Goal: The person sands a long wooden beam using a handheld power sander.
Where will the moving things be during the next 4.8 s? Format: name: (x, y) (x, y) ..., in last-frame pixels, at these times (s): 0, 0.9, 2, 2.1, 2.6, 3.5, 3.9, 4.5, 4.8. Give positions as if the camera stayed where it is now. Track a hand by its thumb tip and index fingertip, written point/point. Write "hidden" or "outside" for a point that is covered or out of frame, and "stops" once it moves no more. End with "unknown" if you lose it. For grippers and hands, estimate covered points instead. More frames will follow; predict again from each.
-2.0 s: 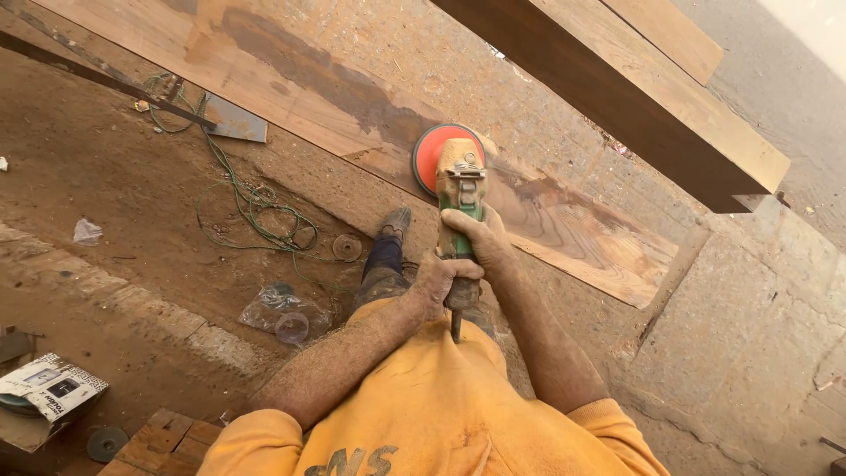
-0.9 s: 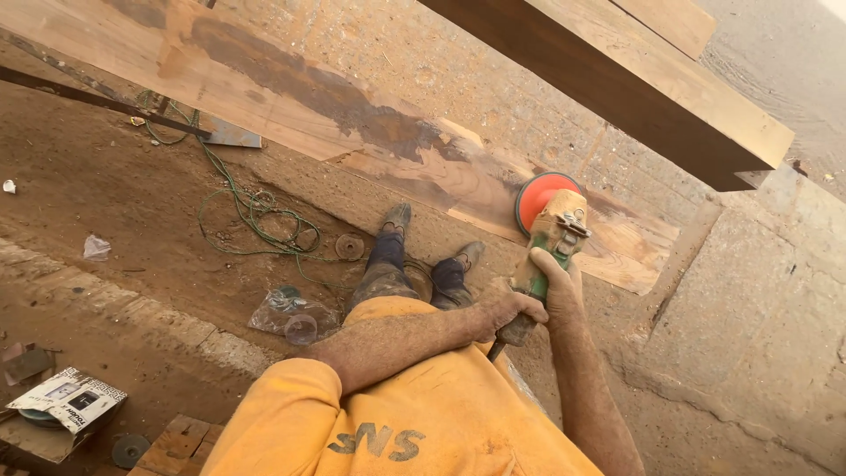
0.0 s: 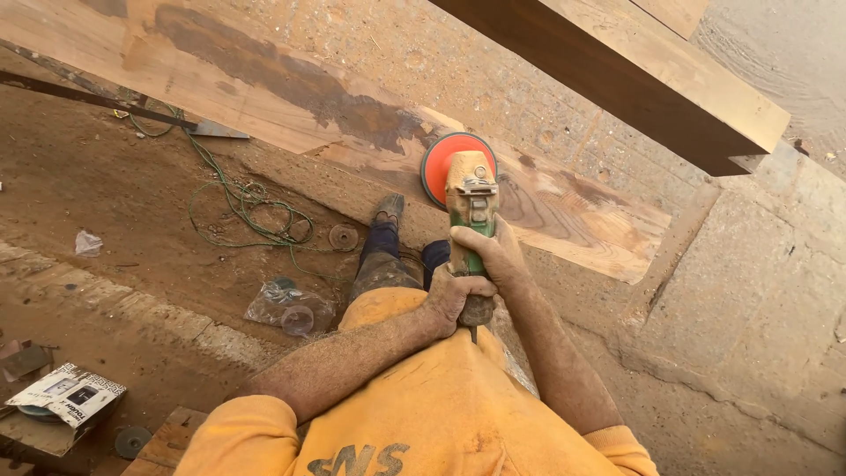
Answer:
handheld power sander with orange disc: (471, 212) (639, 261) (543, 229) (570, 238) (510, 222) (526, 224) (514, 224) (637, 274) (546, 229)
left hand: (496, 291)/(494, 283) (623, 330)/(616, 318) (541, 301)/(538, 292) (559, 308)/(556, 299) (522, 296)/(522, 287) (531, 299)/(529, 293) (527, 300)/(526, 293) (612, 338)/(604, 324) (551, 308)/(549, 300)
right hand: (461, 230)/(469, 220) (626, 269)/(615, 266) (527, 240)/(519, 239) (553, 245)/(543, 245) (502, 234)/(497, 231) (513, 234)/(510, 233) (500, 237)/(499, 232) (627, 274)/(613, 273) (533, 239)/(530, 235)

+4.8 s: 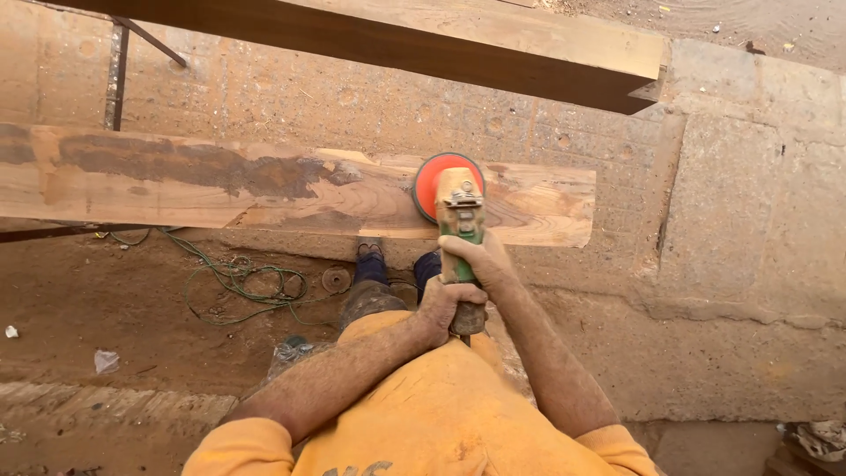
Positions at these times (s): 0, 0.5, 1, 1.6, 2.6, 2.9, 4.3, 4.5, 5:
handheld power sander with orange disc: (460, 226) (539, 235) (488, 230) (495, 226) (509, 240) (459, 230) (544, 223) (457, 230) (506, 222)
long wooden beam with dark patches: (278, 185) (278, 185) (278, 185) (278, 185) (278, 185) (278, 185) (297, 201) (287, 213) (284, 213)
left hand: (484, 298)/(484, 290) (541, 304)/(537, 295) (513, 302)/(509, 298) (512, 297)/(509, 294) (514, 313)/(513, 307) (478, 303)/(477, 295) (277, 140)/(246, 125) (178, 133)/(159, 127) (171, 137)/(161, 135)
right hand: (448, 240)/(454, 234) (521, 245)/(520, 246) (483, 244)/(486, 244) (480, 239)/(484, 237) (494, 248)/(494, 251) (444, 245)/(452, 242) (522, 235)/(545, 231) (435, 244)/(472, 235) (478, 218)/(506, 225)

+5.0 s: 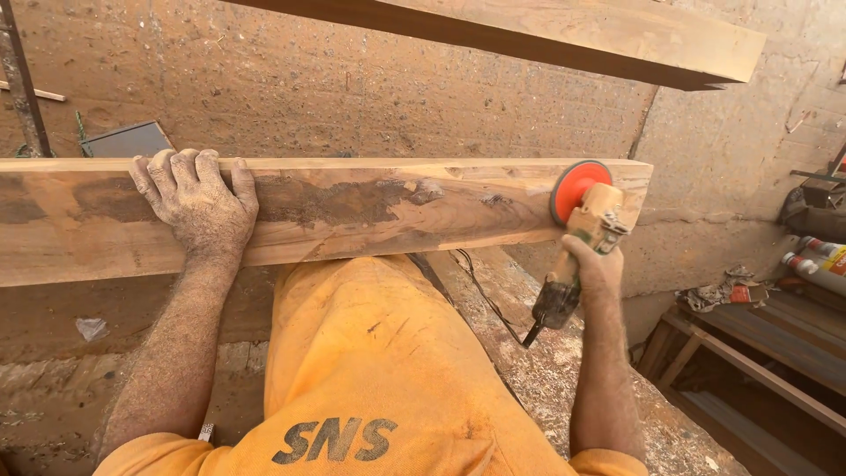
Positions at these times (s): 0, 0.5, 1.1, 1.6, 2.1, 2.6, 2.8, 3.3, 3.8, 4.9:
handheld power sander with orange disc: (587, 241) (572, 254) (557, 249) (503, 259) (627, 256) (641, 236) (621, 247) (637, 244) (659, 235) (656, 242)
long wooden beam with dark patches: (330, 212) (339, 207) (335, 208) (339, 207) stops
right hand: (564, 240)/(580, 237) (553, 257)/(569, 253) (535, 257)/(555, 250) (491, 275)/(520, 259) (617, 254)/(624, 253) (621, 238)/(628, 240) (609, 249)/(617, 248) (626, 245)/(630, 245) (637, 236)/(640, 236) (639, 242)/(641, 243)

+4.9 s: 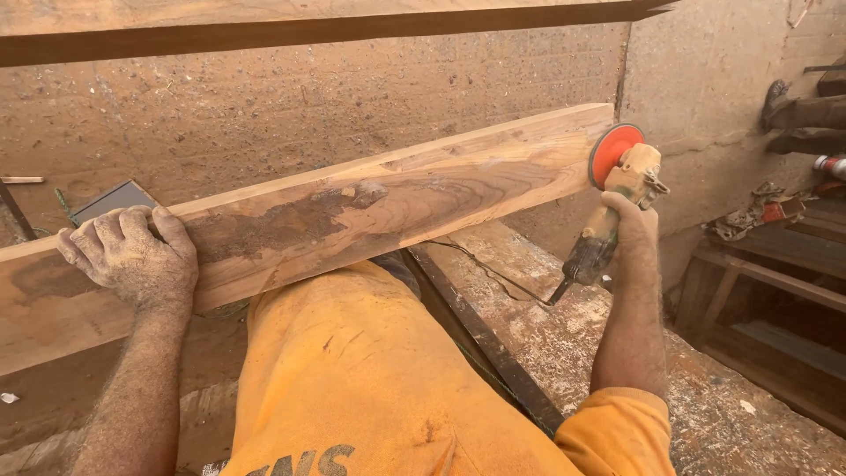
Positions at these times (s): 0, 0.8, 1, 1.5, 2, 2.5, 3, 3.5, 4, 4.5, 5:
handheld power sander with orange disc: (621, 197) (603, 212) (617, 228) (611, 236) (575, 242) (558, 221) (506, 235) (513, 235) (576, 240) (610, 203) (627, 207)
long wooden beam with dark patches: (301, 227) (300, 230) (305, 230) (305, 227) (301, 226) (303, 228) (285, 235) (285, 229) (309, 225) stops
right hand: (601, 202)/(609, 202) (589, 216)/(600, 213) (597, 232)/(606, 231) (592, 241)/(601, 241) (561, 248)/(572, 243) (542, 231)/(561, 222) (491, 249)/(518, 232) (491, 251)/(513, 238) (558, 245)/(570, 242) (592, 214)/(603, 209) (608, 214)/(618, 208)

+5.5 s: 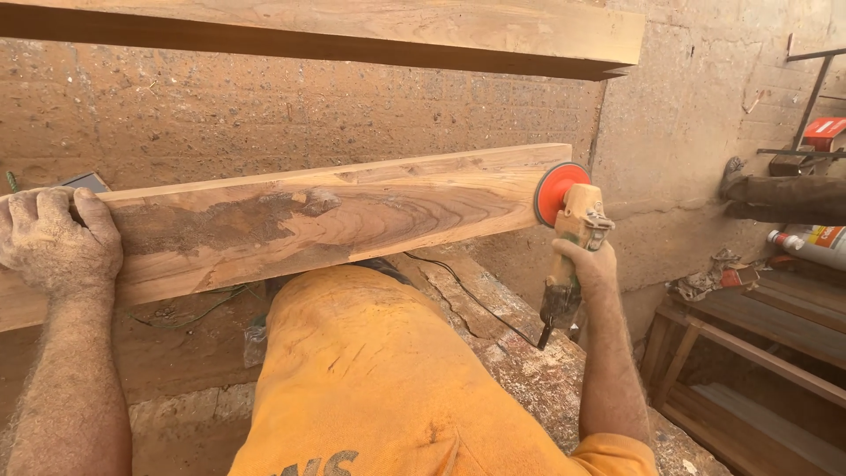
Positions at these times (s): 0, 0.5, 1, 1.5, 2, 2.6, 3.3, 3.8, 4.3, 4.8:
handheld power sander with orange disc: (574, 237) (570, 235) (583, 223) (580, 237) (430, 192) (95, 215) (141, 306) (164, 363) (48, 368) outside
long wooden beam with dark patches: (267, 226) (263, 226) (264, 219) (203, 229) (149, 259) stops
left hand: (77, 215)/(75, 219) (69, 206)/(63, 206) (54, 207)/(55, 211) (60, 189)/(60, 198) (127, 239)/(41, 238) (235, 327)/(208, 265) (280, 327)/(176, 337) (253, 370)/(213, 354) (147, 382)/(109, 371) (46, 375)/outside
right hand: (557, 245)/(570, 239) (555, 245)/(568, 239) (567, 234)/(578, 229) (568, 242)/(576, 229) (426, 221)/(421, 192) (102, 248)/(107, 210) (176, 342)/(160, 310) (228, 396)/(196, 352) (382, 173)/(401, 136) (398, 151)/(413, 148)

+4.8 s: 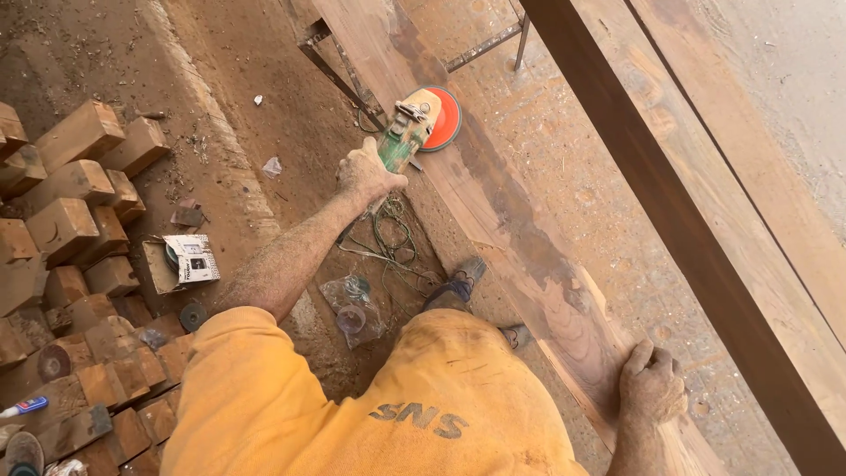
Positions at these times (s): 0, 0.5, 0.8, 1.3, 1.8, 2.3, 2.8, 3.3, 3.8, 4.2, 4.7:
handheld power sander with orange disc: (406, 136) (397, 130) (452, 182) (437, 157) (401, 128) (432, 155) (418, 145) (435, 165) (415, 158) (390, 141) (422, 178)
left hand: (400, 183)/(374, 152) (396, 181)/(370, 149) (423, 221)/(408, 182) (422, 204)/(403, 167) (399, 180)/(374, 145) (408, 205)/(392, 167) (401, 188)/(380, 154) (407, 211)/(393, 171) (393, 208)/(377, 167) (383, 194)/(361, 157) (399, 227)/(382, 188)

